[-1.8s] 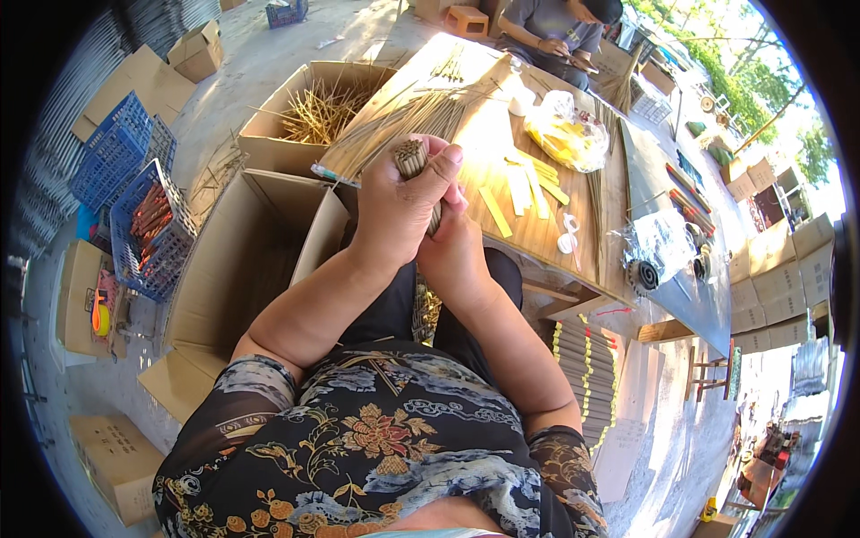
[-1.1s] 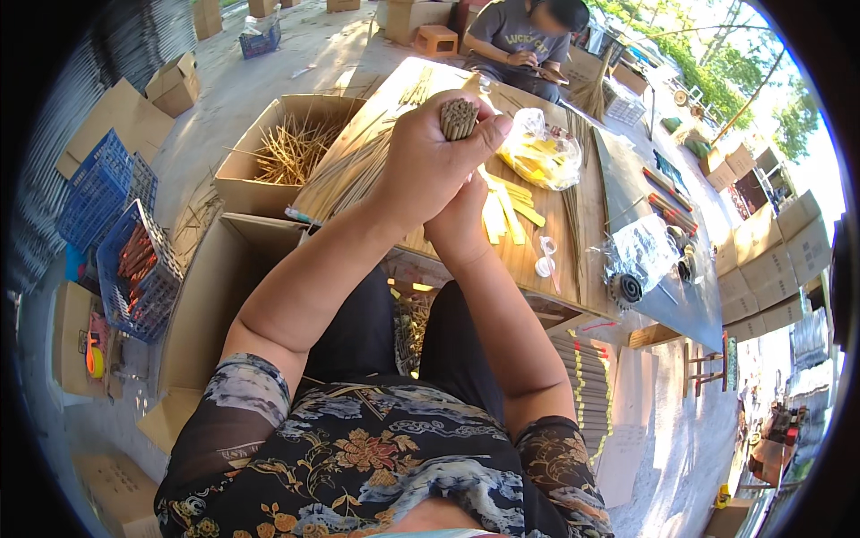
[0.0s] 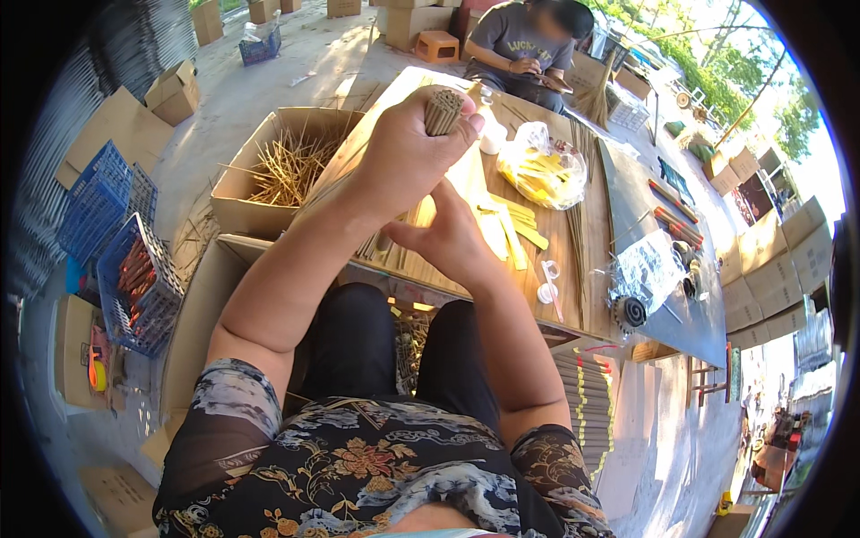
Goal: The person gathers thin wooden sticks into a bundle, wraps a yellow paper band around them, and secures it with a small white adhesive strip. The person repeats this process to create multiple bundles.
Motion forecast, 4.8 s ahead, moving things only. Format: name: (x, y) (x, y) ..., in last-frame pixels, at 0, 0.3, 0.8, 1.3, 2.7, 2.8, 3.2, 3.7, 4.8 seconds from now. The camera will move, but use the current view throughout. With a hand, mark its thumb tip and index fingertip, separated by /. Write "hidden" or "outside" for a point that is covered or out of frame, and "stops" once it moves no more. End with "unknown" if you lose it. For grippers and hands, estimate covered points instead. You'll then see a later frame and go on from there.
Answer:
bundle of thin brown sticks: (441, 116) (430, 220) (346, 380) (341, 391) (329, 350) (329, 353) (330, 366) (346, 369) (350, 367)
yellow paper strip: (455, 311) (455, 311) (455, 311) (455, 311) (463, 254) (461, 254) (411, 311) (374, 350) (369, 340)
left hand: (477, 124)/(469, 111) (445, 240)/(441, 183) (427, 348)/(432, 340) (399, 330)/(404, 359) (360, 312)/(366, 329) unknown
right hand: (402, 206)/(411, 173) (431, 234)/(460, 209) (422, 298)/(435, 305) (405, 327)/(404, 329) (467, 259)/(472, 258) (467, 257)/(471, 257) (414, 315)/(408, 311) (386, 355)/(382, 359) (379, 342)/(385, 357)

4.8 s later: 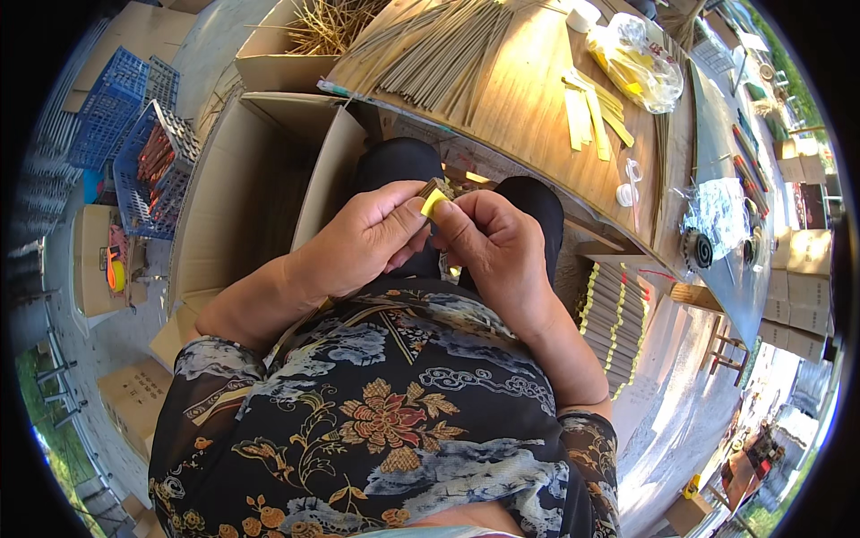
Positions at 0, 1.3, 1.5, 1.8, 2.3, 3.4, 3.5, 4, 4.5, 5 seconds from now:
bundle of thin brown sticks: (396, 239) (410, 248) (412, 248) (413, 251) (412, 237) (426, 246) (427, 248) (438, 274) (431, 293) (428, 291)
yellow paper strip: (433, 203) (444, 207) (445, 209) (448, 211) (445, 202) (456, 215) (459, 221) (455, 220) (465, 246) (480, 274)
left hand: (422, 201)/(446, 204) (430, 201)/(455, 217) (432, 203)/(455, 222) (435, 206)/(461, 220) (436, 206)/(454, 199) (442, 225)/(466, 187) (443, 229)/(468, 189) (463, 241)/(455, 183) (478, 260)/(476, 206) (464, 259)/(487, 215)
right hand: (441, 209)/(445, 229) (443, 226)/(459, 229) (445, 227)/(460, 230) (450, 226)/(462, 232) (460, 209)/(474, 207) (467, 232)/(444, 214) (468, 239)/(445, 220) (478, 262)/(462, 240) (487, 270)/(478, 253) (491, 281)/(480, 265)

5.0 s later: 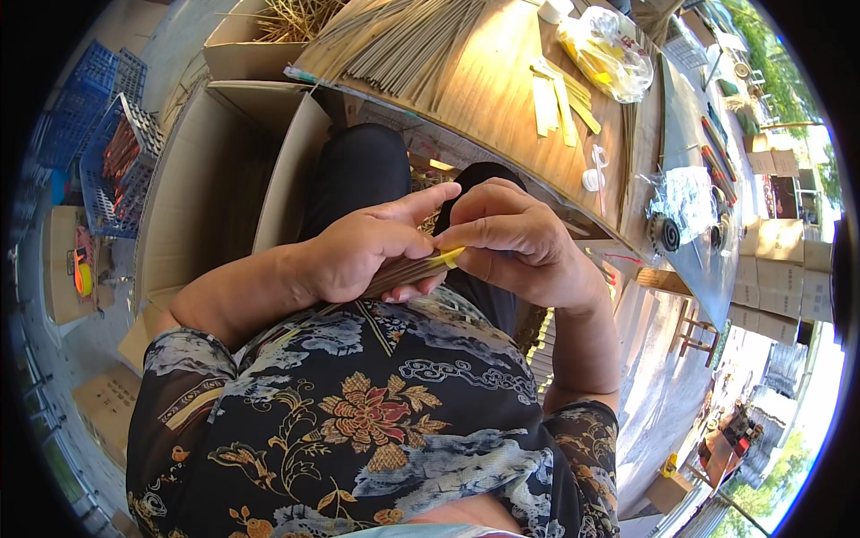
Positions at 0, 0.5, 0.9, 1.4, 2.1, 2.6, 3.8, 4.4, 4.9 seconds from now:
bundle of thin brown sticks: (396, 274) (398, 274) (395, 273) (399, 226) (382, 246) (387, 265) (526, 170) (568, 156) (522, 164)
yellow paper strip: (449, 256) (450, 278) (454, 286) (423, 197) (420, 217) (428, 234) (558, 127) (612, 74) (575, 35)
flat pale glue spatula: (599, 180) (599, 180) (599, 180) (599, 180) (599, 180) (599, 180) (589, 167) (604, 123) (535, 86)
left hand: (432, 241)/(454, 198) (442, 217)/(477, 221) (447, 224)/(472, 218) (425, 208)/(424, 186) (406, 183)/(425, 206) (423, 193)/(447, 222) (580, 120)/(540, 106) (598, 31)/(620, 74) (546, 2)/(591, 59)
right hand: (461, 262)/(450, 245) (461, 272)/(446, 252) (463, 292)/(453, 265) (419, 236)/(443, 212) (427, 236)/(445, 221) (439, 249)/(455, 203) (594, 188)/(598, 203) (632, 193)/(628, 164) (568, 168)/(590, 130)

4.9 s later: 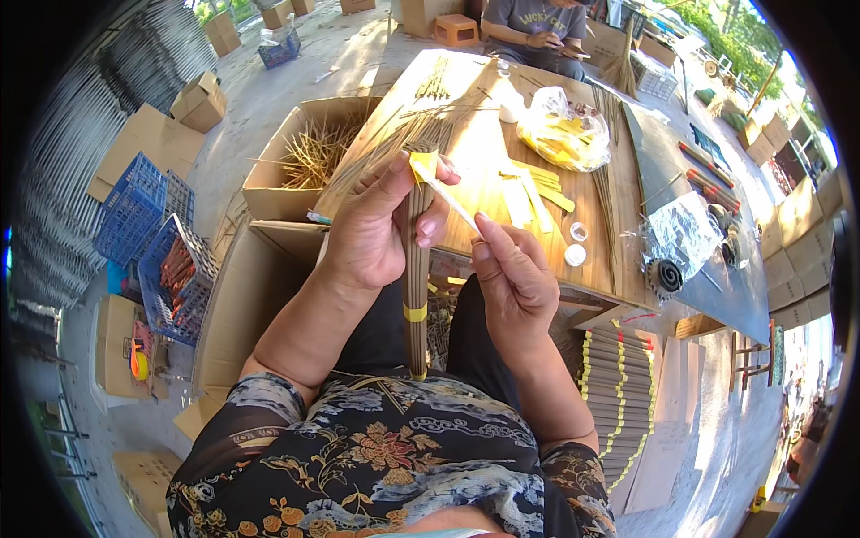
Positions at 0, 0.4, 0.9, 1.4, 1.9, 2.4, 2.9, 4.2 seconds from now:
bundle of thin brown sticks: (415, 262) (405, 265) (411, 264) (404, 260) (414, 267) (408, 242) (463, 247) (425, 299)
yellow paper strip: (423, 165) (404, 168) (418, 176) (402, 165) (418, 182) (411, 168) (490, 203) (452, 250)
flat pale glue spatula: (451, 200) (428, 201) (426, 198) (441, 211) (440, 202) (578, 226) (573, 240) (571, 254)
left hand: (394, 156)/(445, 173) (379, 163)/(431, 173) (387, 170)/(440, 179) (374, 153)/(425, 169) (392, 165)/(441, 182) (386, 157)/(424, 163) (485, 195)/(491, 188) (430, 228)/(481, 241)
right hand: (475, 254)/(478, 220) (461, 255)/(467, 221) (462, 252)/(469, 218) (471, 261)/(477, 228) (469, 256)/(476, 222) (583, 260)/(588, 248) (576, 261)/(580, 260) (464, 259)/(447, 220)

